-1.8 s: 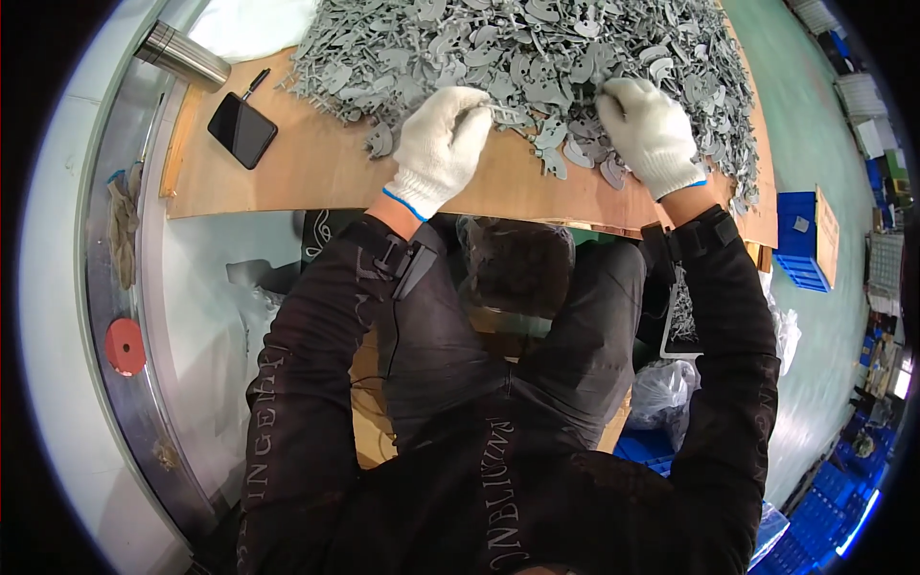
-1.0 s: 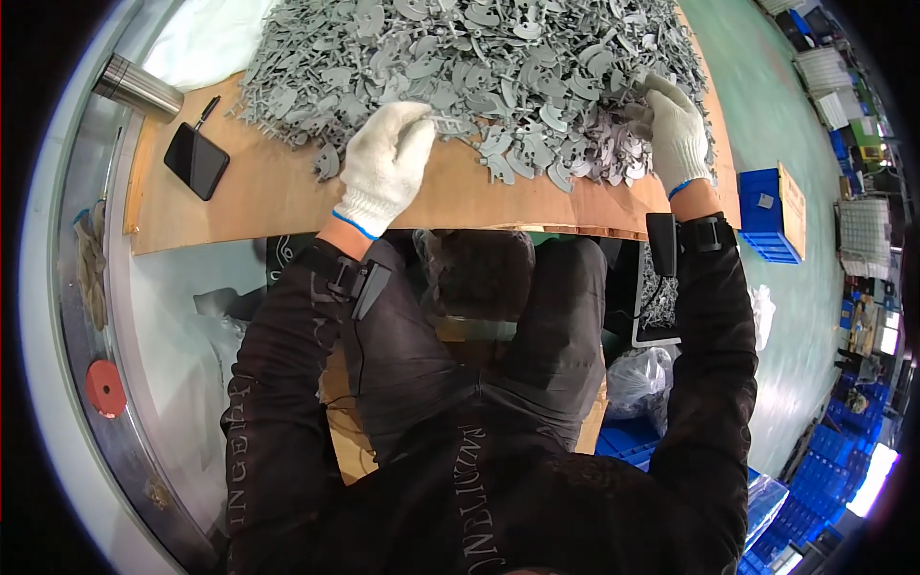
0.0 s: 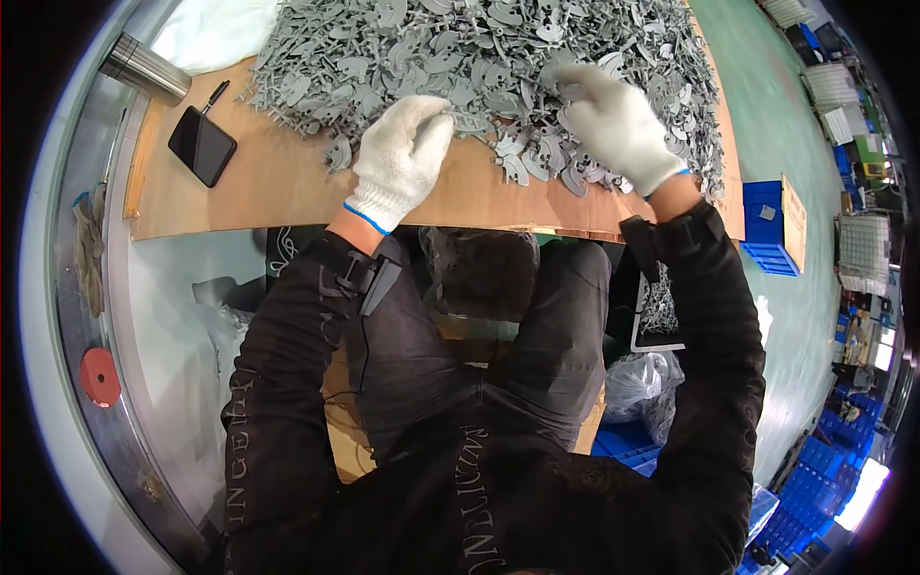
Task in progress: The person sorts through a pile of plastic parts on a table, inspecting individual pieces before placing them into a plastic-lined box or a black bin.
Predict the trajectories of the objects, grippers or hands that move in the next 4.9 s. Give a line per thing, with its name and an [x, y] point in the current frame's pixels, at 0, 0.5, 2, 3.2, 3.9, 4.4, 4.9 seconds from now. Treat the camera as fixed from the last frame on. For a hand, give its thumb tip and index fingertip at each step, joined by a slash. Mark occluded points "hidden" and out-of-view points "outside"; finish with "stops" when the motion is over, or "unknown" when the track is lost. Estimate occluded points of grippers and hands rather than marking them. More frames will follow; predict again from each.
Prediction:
bunch of grey plastic pins: [459, 118] [461, 114] [461, 110] [419, 89] [422, 59] [478, 73] [497, 72]
bunch of grey plastic pins: [563, 95] [537, 97] [562, 85] hidden [495, 63] [539, 80] [550, 84]
left hand: [442, 119]/[444, 105] [447, 117]/[446, 104] [447, 114]/[446, 104] [427, 83]/[421, 71] [450, 62]/[447, 70] [509, 85]/[513, 86] [516, 78]/[513, 88]
right hand: [585, 103]/[569, 72] [546, 110]/[540, 75] [563, 59]/[544, 64] [447, 109]/[460, 110] [504, 54]/[495, 52] [555, 36]/[528, 26] [577, 46]/[553, 35]

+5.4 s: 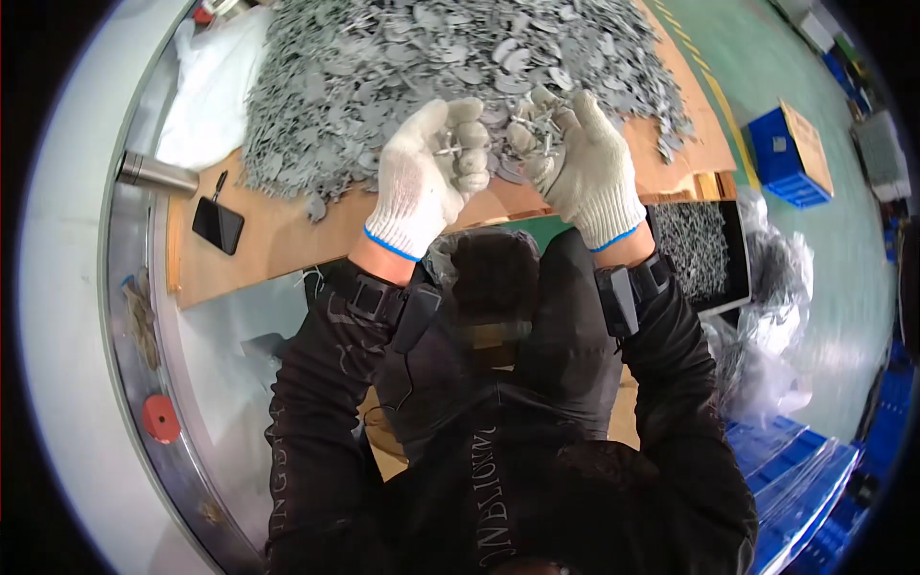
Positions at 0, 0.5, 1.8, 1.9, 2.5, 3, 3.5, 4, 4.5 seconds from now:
bunch of grey plastic pins: [450, 148] [586, 201] hidden hidden hidden hidden hidden hidden hidden
bunch of grey plastic pins: [539, 129] [634, 213] hidden hidden hidden hidden hidden hidden hidden
left hand: [436, 103]/[472, 107] [584, 160]/[615, 171] [605, 283]/[609, 267] [590, 267]/[597, 252] [507, 211]/[520, 195] [507, 218]/[524, 201] [505, 224]/[525, 204] [509, 222]/[526, 202] [510, 217]/[526, 200]
right hand: [583, 93]/[536, 93] [690, 197]/[640, 179] [729, 243]/[731, 239] [733, 246]/[738, 242] [732, 260]/[735, 255] [740, 177]/[740, 165] [693, 142]/[682, 117] [692, 147]/[688, 130] [701, 143]/[703, 130]

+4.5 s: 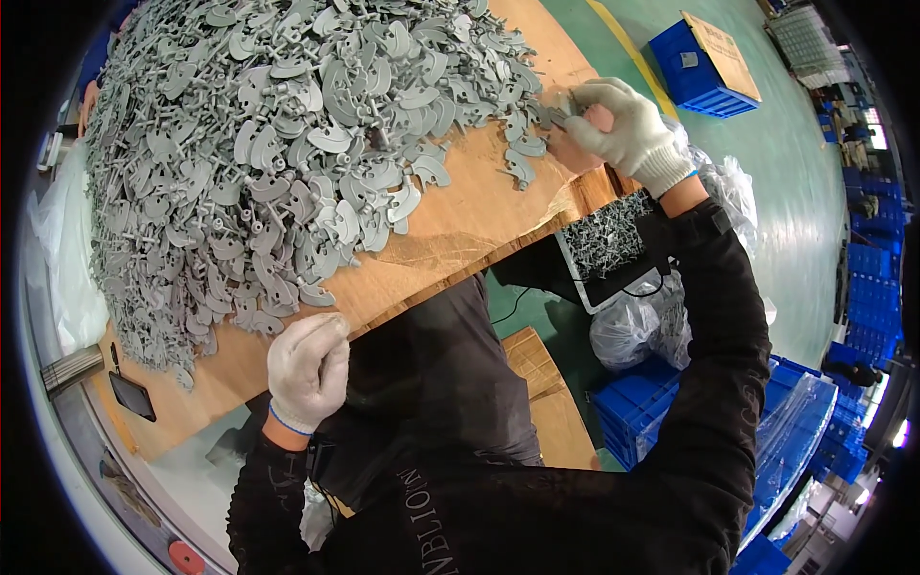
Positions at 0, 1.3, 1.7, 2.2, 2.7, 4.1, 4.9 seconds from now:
small grey plastic pin: [562, 115] [544, 104] hidden hidden hidden hidden hidden
right hand: [578, 120]/[579, 99] [546, 116]/[559, 105] [675, 162]/[680, 144] [495, 123]/[505, 103] [500, 117]/[506, 107] [599, 168]/[609, 145] [550, 143]/[565, 152]

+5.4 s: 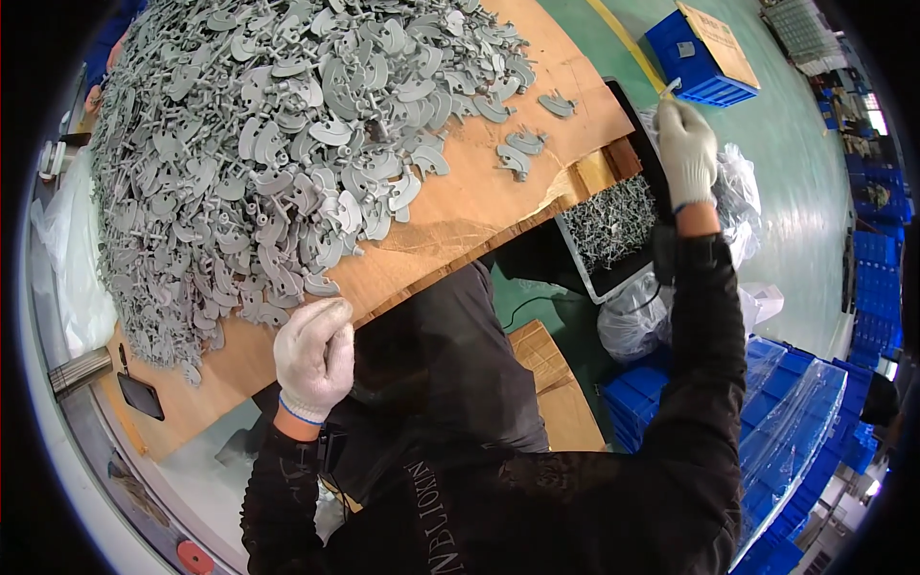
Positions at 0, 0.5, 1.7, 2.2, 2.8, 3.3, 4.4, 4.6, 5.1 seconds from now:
left hand: [341, 325]/[345, 307] [340, 324]/[345, 306] [360, 273]/[343, 226] [320, 231]/[321, 188] [297, 253]/[289, 207] [302, 264]/[288, 219] [268, 307]/[259, 292] [321, 280]/[313, 252] [279, 307]/[273, 293]
right hand: [663, 106]/[662, 106] [576, 139]/[575, 120] [371, 227]/[361, 193] [338, 237]/[339, 192] [329, 249]/[323, 227] [330, 235]/[325, 213] [405, 233]/[391, 216] [366, 273]/[350, 259] [375, 202]/[371, 176]

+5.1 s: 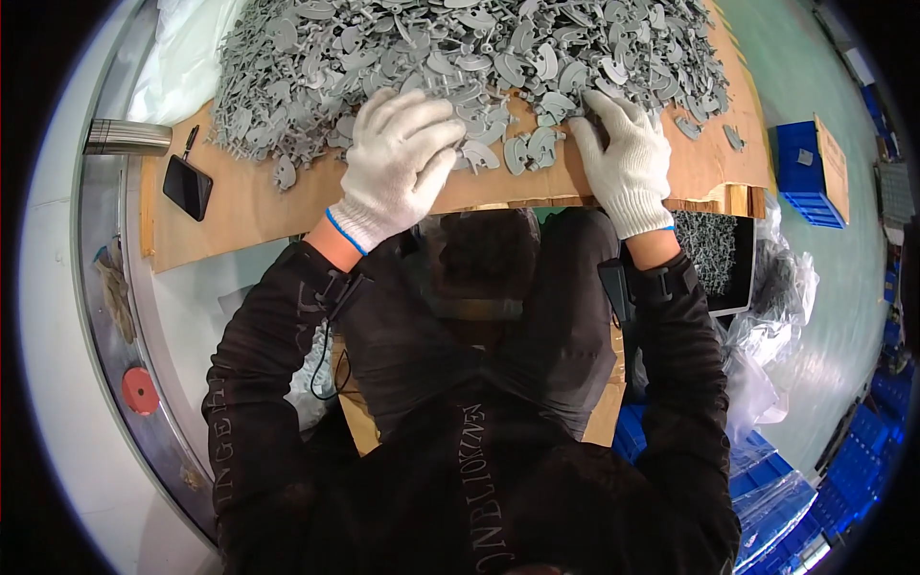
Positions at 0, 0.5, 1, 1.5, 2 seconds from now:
left hand: [450, 150]/[460, 132] [444, 139]/[448, 117] [415, 121]/[412, 91] [414, 95]/[418, 83] [401, 86]/[394, 75]
right hand: [588, 118]/[593, 98] [621, 140]/[625, 120] [567, 170]/[570, 140] [614, 152]/[624, 125] [510, 87]/[509, 71]

